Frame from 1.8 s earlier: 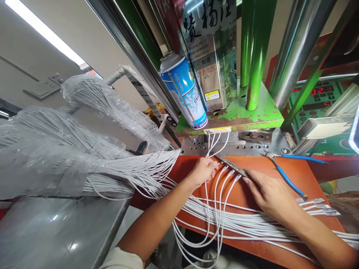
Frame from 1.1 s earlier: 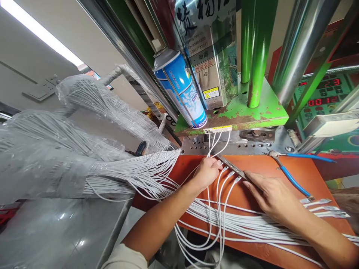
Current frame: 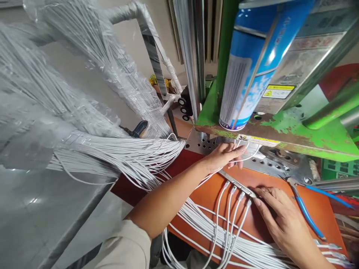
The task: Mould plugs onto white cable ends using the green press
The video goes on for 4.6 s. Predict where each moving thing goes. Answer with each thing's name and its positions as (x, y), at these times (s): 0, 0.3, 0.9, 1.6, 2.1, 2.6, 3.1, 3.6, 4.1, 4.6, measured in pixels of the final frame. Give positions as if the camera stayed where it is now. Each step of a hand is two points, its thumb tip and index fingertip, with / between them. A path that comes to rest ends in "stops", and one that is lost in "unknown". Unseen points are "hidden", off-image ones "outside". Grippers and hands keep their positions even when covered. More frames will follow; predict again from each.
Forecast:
metal jig bar: (240, 186) (250, 196) (250, 196) (250, 196) (250, 196) (250, 196) (250, 196) (251, 188) hidden hidden
metal jig bar: hidden hidden hidden (261, 153) (258, 181) (260, 183) stops
bunch of white cables: (245, 153) (240, 148) (243, 142) (260, 197) (282, 255) (267, 245) hidden hidden hidden hidden
bunch of white cables: (232, 211) (232, 211) (232, 211) (232, 211) (232, 211) (232, 211) (232, 211) (238, 208) (245, 146) (242, 164)
white plastic sprue: hidden hidden hidden hidden (260, 183) outside hidden hidden hidden hidden
left hand: (249, 151)/(247, 157) (243, 157)/(235, 162) (251, 139)/(243, 148) (276, 195)/(281, 213) outside outside (230, 225)/(238, 210) (254, 267)/(248, 233) (257, 158)/(246, 164) (245, 147)/(252, 136)
right hand: (257, 203)/(252, 191) (272, 170)/(272, 156) (255, 120)/(260, 111) (287, 160)/(280, 160) (276, 187)/(268, 193) outside/(358, 221) outside (269, 202)/(261, 199) (260, 113)/(260, 110) (253, 144)/(247, 133)

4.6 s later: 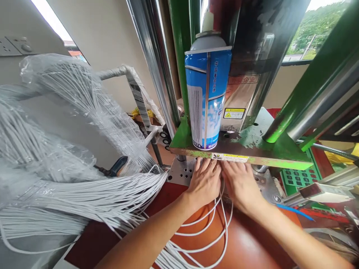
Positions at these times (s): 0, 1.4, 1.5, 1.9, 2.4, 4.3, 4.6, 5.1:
bunch of white cables: (221, 191) (204, 177) stops
bunch of white cables: hidden hidden hidden hidden (225, 259) (224, 262) (238, 261) (233, 237)
left hand: (220, 174)/(224, 163) (139, 267)/(148, 256) unknown
right hand: (226, 170)/(221, 160) outside outside outside outside unknown

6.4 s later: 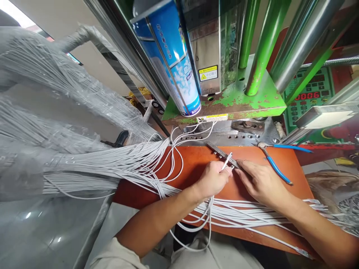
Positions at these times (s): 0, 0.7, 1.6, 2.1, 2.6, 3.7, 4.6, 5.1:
metal jig bar: (225, 157) (234, 158) (234, 158) (233, 159) (231, 160) (229, 164) (230, 170) (230, 170)
blue-handled cutters: (271, 152) (271, 152) (271, 152) (271, 152) (271, 152) (271, 152) (266, 147) (284, 160)
bunch of white cables: (222, 170) (223, 170) (220, 181) (220, 181) (217, 183) (219, 182) (219, 193) (218, 193)
left hand: (232, 170)/(231, 177) (232, 164)/(232, 172) (220, 162)/(218, 167) (226, 164)/(223, 170) (210, 155)/(209, 160) (216, 160)/(216, 167) (214, 172)/(217, 179) (221, 188)/(223, 193)
right hand: (238, 171)/(234, 167) (246, 174)/(244, 173) (247, 172)/(244, 169) (246, 175)/(242, 172) (246, 175)/(243, 170) (244, 180)/(239, 172) (257, 163)/(266, 155) (284, 170)/(281, 166)

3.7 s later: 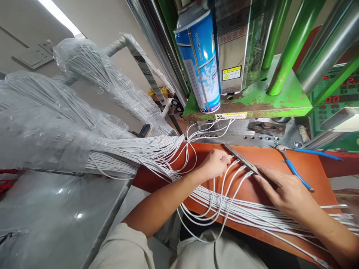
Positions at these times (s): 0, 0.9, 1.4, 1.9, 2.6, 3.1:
blue-handled cutters: (292, 155) (285, 150) (305, 164) (295, 172) (280, 185) (282, 152)
bunch of white cables: (231, 179) (232, 186) (231, 186) (236, 186) (236, 188) (233, 183)
left hand: (229, 158)/(229, 165) (228, 166)/(230, 174) (235, 182)/(235, 187) (241, 192)/(241, 201) (240, 193)/(241, 203) (234, 178)/(237, 175)
right hand: (258, 180)/(253, 172) (273, 164)/(284, 158) (303, 173)/(300, 169) unknown

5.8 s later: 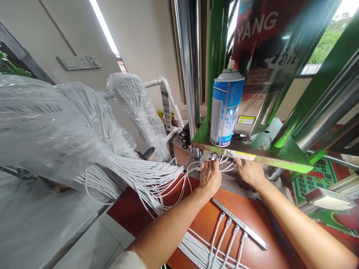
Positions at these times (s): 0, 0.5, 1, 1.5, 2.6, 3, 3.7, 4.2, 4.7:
metal jig bar: (240, 223) (240, 223) (262, 210) (241, 194) (239, 206) stops
metal jig bar: (240, 223) (240, 223) (240, 223) (240, 223) (240, 223) (240, 223) (240, 212) hidden hidden
bunch of white cables: (223, 164) (231, 164) outside (243, 261) (196, 193) hidden hidden hidden hidden
bunch of white cables: (228, 245) (228, 245) (228, 245) (228, 245) (228, 245) (228, 245) (236, 239) (235, 172) (231, 184)
left hand: (218, 172)/(219, 160) (220, 169)/(222, 163) outside (231, 246)/outside (176, 156)/(178, 164) (235, 263)/(236, 238) outside/(242, 264) (243, 181)/(235, 186) (230, 169)/(234, 162)
right hand: (237, 157)/(237, 160) (245, 155)/(247, 154) (299, 238)/(293, 225) (263, 209)/(260, 210) unknown

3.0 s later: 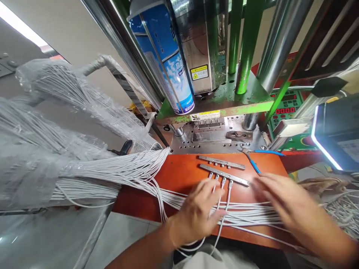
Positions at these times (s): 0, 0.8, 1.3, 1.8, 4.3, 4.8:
metal jig bar: (224, 175) (222, 167) hidden hidden hidden hidden
bunch of white cables: (220, 196) (223, 188) (213, 136) (211, 148) hidden (203, 147)
left hand: (219, 207)/(220, 188) (240, 234)/(229, 204) (219, 140)/(215, 148) (208, 134)/(210, 126) unknown
right hand: (253, 191)/(245, 180) (241, 174)/(234, 169) unknown

